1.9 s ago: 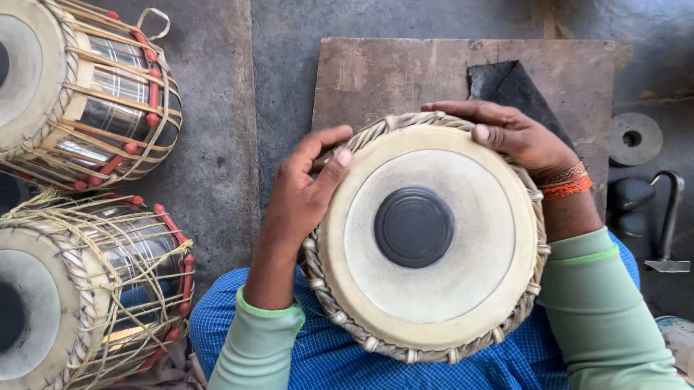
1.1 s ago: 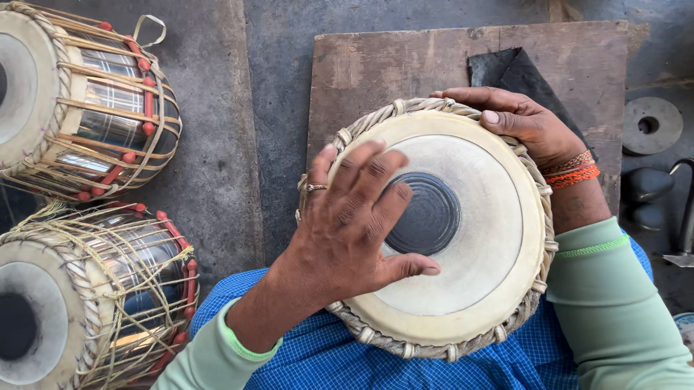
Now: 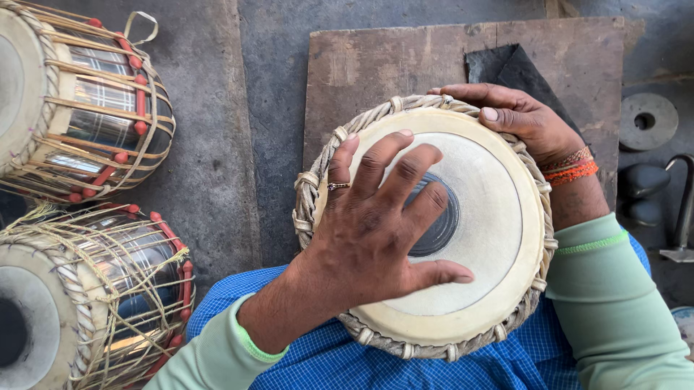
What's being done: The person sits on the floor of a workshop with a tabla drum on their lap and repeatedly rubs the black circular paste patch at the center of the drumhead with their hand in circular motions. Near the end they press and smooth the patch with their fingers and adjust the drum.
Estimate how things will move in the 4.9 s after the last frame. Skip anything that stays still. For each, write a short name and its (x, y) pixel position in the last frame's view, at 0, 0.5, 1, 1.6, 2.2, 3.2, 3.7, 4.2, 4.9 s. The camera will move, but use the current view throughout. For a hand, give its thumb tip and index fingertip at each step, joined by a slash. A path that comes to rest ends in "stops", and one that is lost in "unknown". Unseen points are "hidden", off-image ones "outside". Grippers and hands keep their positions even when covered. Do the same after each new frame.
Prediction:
tabla drum with cream head and braided rim: (426, 225) (425, 225) (415, 235) (420, 231) (410, 228) (377, 218) (376, 218) (378, 220) (374, 212)
black wrapping sheet: (514, 77) (514, 77) (514, 77) (514, 77) (514, 77) (502, 99) (499, 97) (524, 100) (539, 96)
left hand: (468, 282)/(432, 194) (468, 313)/(430, 228) (422, 366)/(387, 282) outside/(378, 322) (410, 357)/(384, 262) (398, 232)/(359, 153) (426, 211)/(388, 143) (330, 178)/(262, 138) (353, 113)/(341, 93)
right hand: (482, 111)/(445, 91) (481, 113)/(441, 94) (460, 130)/(423, 107) (466, 127)/(430, 101) (456, 126)/(418, 104) (529, 142)/(521, 138) (504, 109)/(510, 99) (553, 97)/(560, 56) (524, 142)/(538, 92)

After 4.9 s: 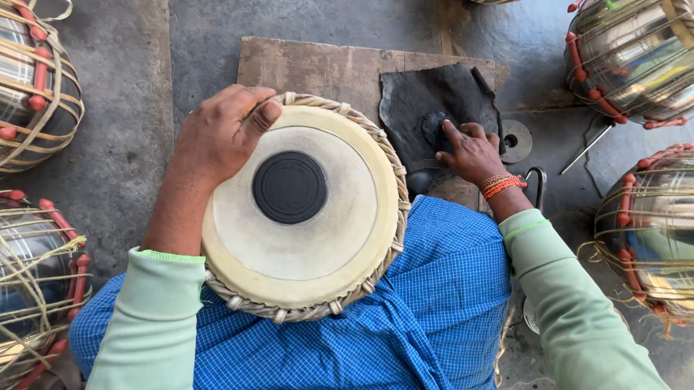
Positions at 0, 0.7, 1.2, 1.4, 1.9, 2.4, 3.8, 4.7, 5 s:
tabla drum with cream head and braided rim: (297, 206) (302, 200) (336, 195) (347, 195) (359, 196) stops
left hand: (277, 109)/(268, 93) (267, 99)/(251, 105) (288, 114)/(282, 95) (303, 117)/(293, 99) (314, 113)/(300, 103) (311, 116)/(288, 112) (316, 128)/(306, 95) (321, 138)/(305, 87) (319, 137)/(302, 89)
right hand: (433, 157)/(442, 116) (457, 130)/(464, 102) (453, 180)/(444, 124) (345, 260)/(331, 175) (325, 266)/(321, 177) (313, 276)/(316, 180) (313, 275)/(315, 185) (313, 286)/(324, 189) (310, 292)/(315, 198)

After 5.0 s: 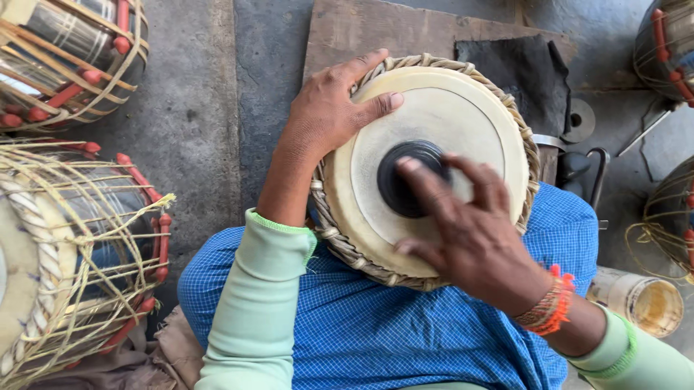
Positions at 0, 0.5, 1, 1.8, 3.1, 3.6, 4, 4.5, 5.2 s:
tabla drum with cream head and braided rim: (424, 171) (427, 174) (423, 172) (426, 171) (416, 168) (416, 168) (413, 168) (398, 175) (405, 176)
left hand: (404, 103)/(382, 51) (389, 102)/(338, 63) (398, 105)/(378, 56) (399, 104)/(380, 52) (399, 107)/(371, 53) (400, 109)/(372, 54) (391, 109)/(359, 61) (368, 127)/(347, 55) (376, 122)/(342, 60)
right hand: (404, 258)/(418, 165) (432, 265)/(455, 173) (411, 273)/(426, 175) (408, 274)/(436, 179) (421, 286)/(432, 196) (420, 262)/(439, 174) (424, 266)/(444, 191) (484, 131)/(521, 95) (528, 97)/(557, 70)

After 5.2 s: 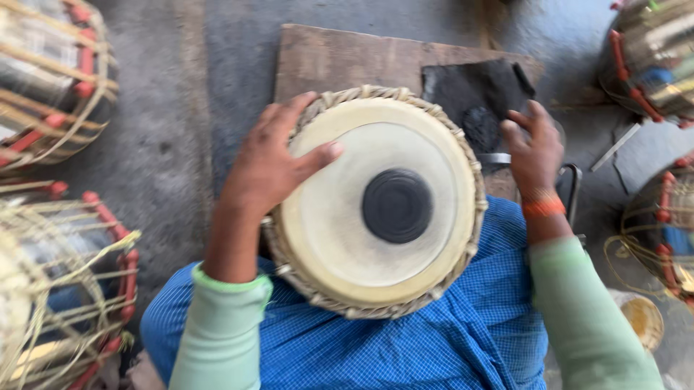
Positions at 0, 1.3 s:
left hand: (343, 150)/(309, 91) (359, 148)/(339, 83)
right hand: (499, 116)/(526, 90) (392, 297)/(400, 207)

